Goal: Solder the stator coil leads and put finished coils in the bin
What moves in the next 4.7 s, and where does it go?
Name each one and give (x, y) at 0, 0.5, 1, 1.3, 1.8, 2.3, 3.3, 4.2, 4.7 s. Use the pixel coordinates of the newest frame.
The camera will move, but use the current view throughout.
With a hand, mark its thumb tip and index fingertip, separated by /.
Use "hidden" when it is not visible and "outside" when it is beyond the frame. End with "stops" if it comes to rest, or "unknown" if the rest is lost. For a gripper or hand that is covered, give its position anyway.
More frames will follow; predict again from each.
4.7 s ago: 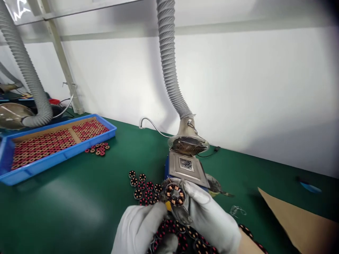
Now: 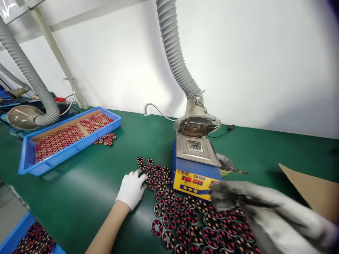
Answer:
copper-wound stator coil: (142, 176) (201, 176) (195, 163) (192, 166) (189, 169) (189, 170) (186, 164) (184, 166) (184, 168)
left hand: (143, 184)/(147, 178) (199, 180)/(207, 178) (188, 168)/(198, 158) (188, 170)/(196, 158) (194, 172)/(194, 161) (192, 170)/(192, 163) (175, 161)/(182, 161) (180, 166)/(186, 164) (173, 161)/(180, 160)

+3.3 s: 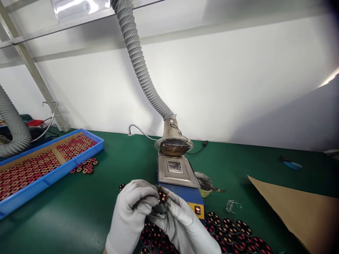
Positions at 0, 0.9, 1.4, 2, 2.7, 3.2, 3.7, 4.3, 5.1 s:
copper-wound stator coil: (162, 198) (161, 200) (160, 204) (167, 200) (160, 197) (158, 202) (162, 205) (162, 197) (169, 205)
left hand: (149, 197)/(156, 196) (155, 202)/(160, 200) (148, 196)/(153, 196) (167, 222)/(164, 192) (139, 192)/(146, 190) (150, 196)/(154, 195) (150, 204)/(153, 203) (144, 206)/(153, 211) (160, 196)/(157, 189)
right hand: (168, 202)/(158, 188) (163, 204)/(157, 191) (165, 202)/(156, 191) (176, 193)/(161, 190) (169, 195)/(161, 188) (165, 198)/(155, 194) (163, 199)/(156, 190) (161, 203)/(167, 186) (163, 209)/(172, 210)

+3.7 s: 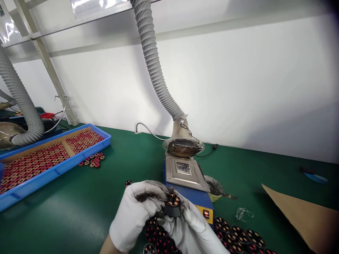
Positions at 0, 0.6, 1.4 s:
copper-wound stator coil: (173, 204) (174, 196) (181, 205)
left hand: (162, 202)/(166, 202) (157, 203)/(167, 209) (172, 195)/(169, 188)
right hand: (176, 198)/(167, 189) (172, 202)/(178, 186) (174, 208)/(187, 210)

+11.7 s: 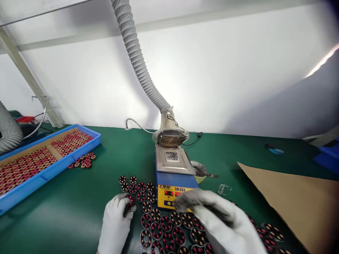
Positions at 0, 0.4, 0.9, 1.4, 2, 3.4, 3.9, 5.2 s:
red-wound stator coil: (129, 201) (193, 200) (205, 208) (215, 222) (206, 208) (182, 197) (198, 193) (199, 206)
left hand: (131, 207)/(131, 203) (185, 207)/(184, 193) (178, 206)/(202, 191) (189, 211)/(206, 208) (192, 205)/(200, 199) (170, 188)/(176, 186) (173, 193)/(179, 183) (182, 201)/(194, 207)
right hand: (184, 202)/(175, 195) (213, 224)/(194, 179) (188, 212)/(193, 183) (233, 211)/(230, 215) (252, 206)/(238, 187) (184, 199)/(179, 185) (212, 191)/(192, 188) (196, 204)/(187, 186)

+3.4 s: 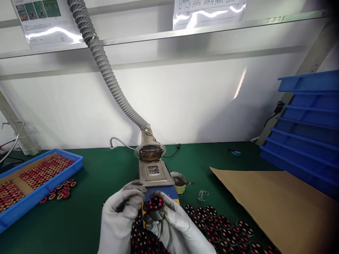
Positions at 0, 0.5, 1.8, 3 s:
red-wound stator coil: (155, 207) (163, 198) (165, 210) (164, 208)
left hand: (141, 198)/(145, 195) (146, 203)/(148, 192) (151, 208)/(157, 210) (154, 195)/(150, 185)
right hand: (157, 208)/(154, 196) (172, 194)/(159, 194) (164, 210)/(159, 194) (162, 211)/(166, 207)

